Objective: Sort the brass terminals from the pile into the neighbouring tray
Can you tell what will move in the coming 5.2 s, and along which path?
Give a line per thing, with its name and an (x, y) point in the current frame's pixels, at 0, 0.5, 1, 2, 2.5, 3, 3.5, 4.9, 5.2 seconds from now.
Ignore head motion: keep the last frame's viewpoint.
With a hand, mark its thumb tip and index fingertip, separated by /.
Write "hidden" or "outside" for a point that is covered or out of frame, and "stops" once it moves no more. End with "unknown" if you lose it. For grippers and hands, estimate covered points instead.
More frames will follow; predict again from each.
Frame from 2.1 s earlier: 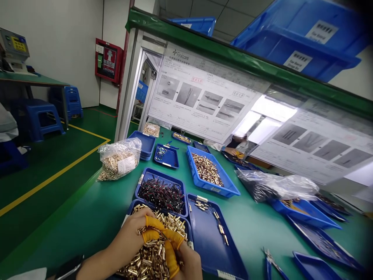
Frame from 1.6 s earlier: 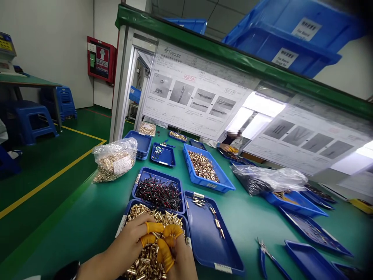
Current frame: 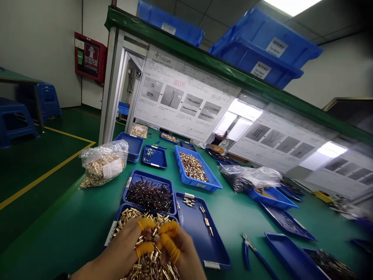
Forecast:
left hand: (146, 241)/(152, 236) (137, 240)/(146, 245) (146, 230)/(152, 232) (147, 230)/(148, 222) (145, 228)/(151, 228) (146, 231)/(152, 234) (144, 230)/(150, 233) (140, 236)/(146, 243) (150, 239)/(151, 253)
right hand: (165, 232)/(163, 235) (167, 207)/(161, 202) (152, 239)/(150, 235) (151, 237)/(151, 237) (153, 238)/(149, 242) (151, 240)/(148, 247) (151, 240)/(145, 241) (148, 241)/(150, 251) (143, 251)/(149, 243)

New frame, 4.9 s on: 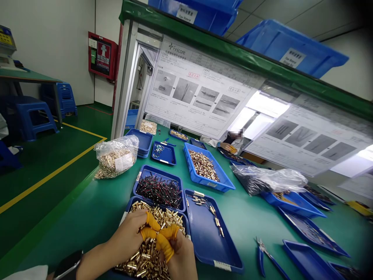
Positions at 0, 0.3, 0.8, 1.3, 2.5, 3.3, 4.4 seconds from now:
left hand: (150, 227)/(155, 235) (160, 231)/(160, 244) (148, 234)/(159, 234) (152, 225)/(161, 226) (152, 230)/(155, 235) (152, 218)/(156, 214) (152, 222)/(160, 219)
right hand: (158, 233)/(159, 242) (153, 241)/(158, 235) (189, 200)/(188, 198) (184, 204)/(182, 205) (161, 237)/(156, 244) (164, 228)/(162, 232) (161, 233)/(156, 241)

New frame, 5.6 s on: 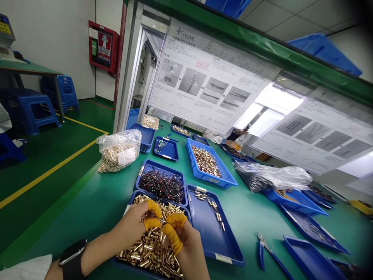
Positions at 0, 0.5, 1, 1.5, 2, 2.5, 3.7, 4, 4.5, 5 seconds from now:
left hand: (157, 222)/(160, 222) (166, 236)/(160, 246) (157, 234)/(161, 229) (143, 229)/(157, 231) (157, 216)/(165, 217) (161, 221)/(159, 227) (157, 218)/(161, 218) (157, 220)/(163, 221) (158, 220)/(164, 220) (157, 220)/(165, 227)
right hand: (164, 226)/(165, 229) (162, 236)/(157, 234) (187, 219)/(185, 224) (180, 183)/(177, 181) (178, 200)/(179, 199) (159, 231)/(162, 231) (167, 227)/(162, 229) (164, 229)/(159, 227) (165, 229)/(161, 230) (164, 227)/(163, 225)

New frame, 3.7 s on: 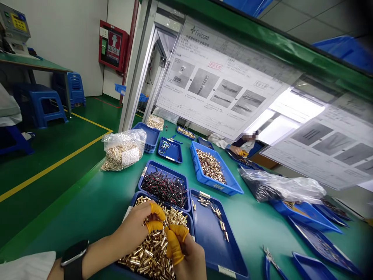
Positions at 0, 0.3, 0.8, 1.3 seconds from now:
left hand: (159, 222)/(163, 223) (159, 224)/(165, 226) (159, 225)/(166, 225) (158, 224)/(166, 232)

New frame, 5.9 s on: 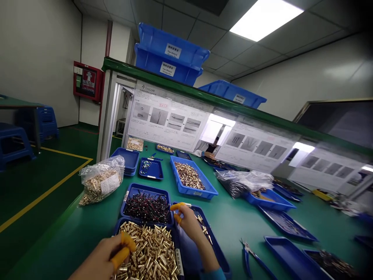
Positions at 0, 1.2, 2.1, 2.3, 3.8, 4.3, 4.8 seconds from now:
left hand: (125, 254)/(131, 251) (143, 241)/(143, 244) (127, 256)/(139, 259) (133, 251)/(141, 255) (140, 249)/(145, 250) unknown

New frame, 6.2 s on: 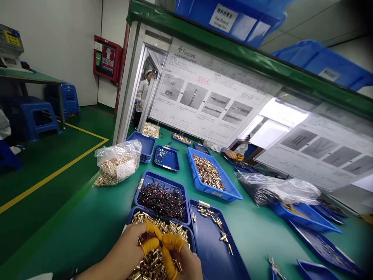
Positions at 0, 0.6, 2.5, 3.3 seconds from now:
left hand: (157, 240)/(163, 240) (157, 241)/(155, 248) (158, 250)/(160, 255) (157, 259)/(157, 265)
right hand: (160, 249)/(160, 243) (162, 248)/(163, 249) (170, 250)/(165, 245) (162, 259)/(159, 250)

